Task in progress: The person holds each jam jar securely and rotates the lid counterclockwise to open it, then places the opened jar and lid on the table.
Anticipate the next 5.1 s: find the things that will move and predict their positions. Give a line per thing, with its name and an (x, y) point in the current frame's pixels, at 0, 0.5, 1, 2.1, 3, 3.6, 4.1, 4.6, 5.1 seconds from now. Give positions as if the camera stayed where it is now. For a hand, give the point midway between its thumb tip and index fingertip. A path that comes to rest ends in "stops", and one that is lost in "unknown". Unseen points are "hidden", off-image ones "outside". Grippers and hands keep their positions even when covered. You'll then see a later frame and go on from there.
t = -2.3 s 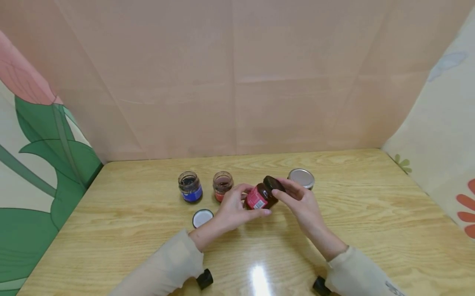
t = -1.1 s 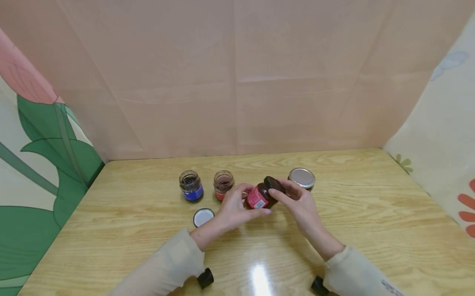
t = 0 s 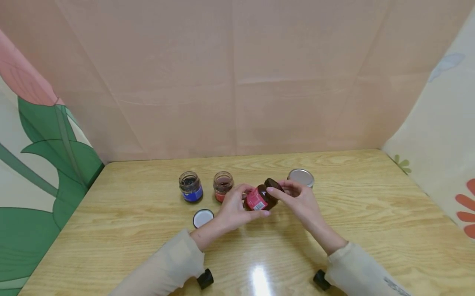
red jam jar with pink label: (261, 197) (260, 196) (260, 196) (260, 191) (259, 188) (258, 187) stops
black lid with white inside: (274, 187) (273, 184) (279, 183) (288, 186) (292, 188) (284, 201) (276, 208) (272, 212) (270, 214)
left hand: (272, 201) (271, 200) (271, 199) (270, 195) (269, 192) (268, 189) stops
right hand: (282, 187) (281, 185) (287, 182) (294, 185) (298, 186) (291, 202) (282, 209) (279, 214) (278, 216)

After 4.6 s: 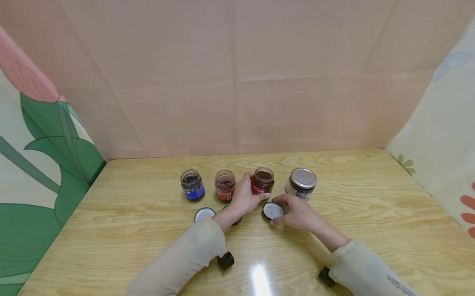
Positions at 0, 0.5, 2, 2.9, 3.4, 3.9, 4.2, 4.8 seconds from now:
left hand: (271, 185) (272, 186) (278, 175) (300, 173) (311, 176) (310, 180) (309, 183) (311, 188)
right hand: (280, 213) (279, 216) (289, 208) (313, 201) (326, 201) stops

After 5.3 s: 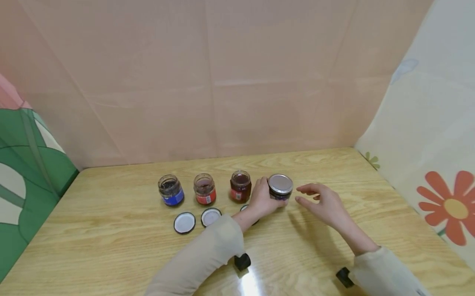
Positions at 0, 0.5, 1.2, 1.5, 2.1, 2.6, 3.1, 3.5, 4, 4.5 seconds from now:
large jam jar with white and blue label: (279, 191) (281, 193) (278, 197) (276, 198) (276, 199) (276, 203) stops
left hand: (288, 191) (293, 193) (290, 198) (288, 199) stops
right hand: (306, 194) (301, 188) (292, 188) (290, 189) (290, 189) (290, 190) (287, 187) stops

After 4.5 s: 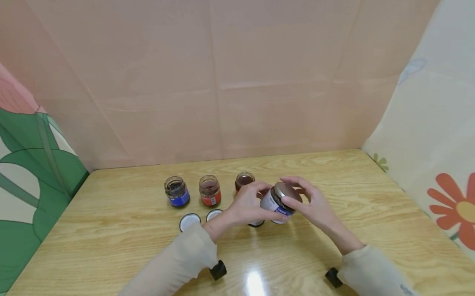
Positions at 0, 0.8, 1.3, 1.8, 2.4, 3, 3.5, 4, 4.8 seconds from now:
large jam jar with white and blue label: (280, 204) (278, 204) (278, 209) (278, 207) (279, 201) (281, 190) (283, 187) (283, 185) (281, 190)
silver metal lid: (288, 193) (286, 194) (288, 199) (294, 190) (306, 190) (308, 196) (307, 202) (302, 210) (299, 214)
left hand: (292, 204) (290, 205) (289, 210) (289, 209) (290, 201) (291, 190) (293, 186) (294, 183) (293, 189)
right hand: (292, 189) (292, 196) (294, 199) (301, 191) (315, 190) (315, 195) (313, 203) (308, 213) (306, 216)

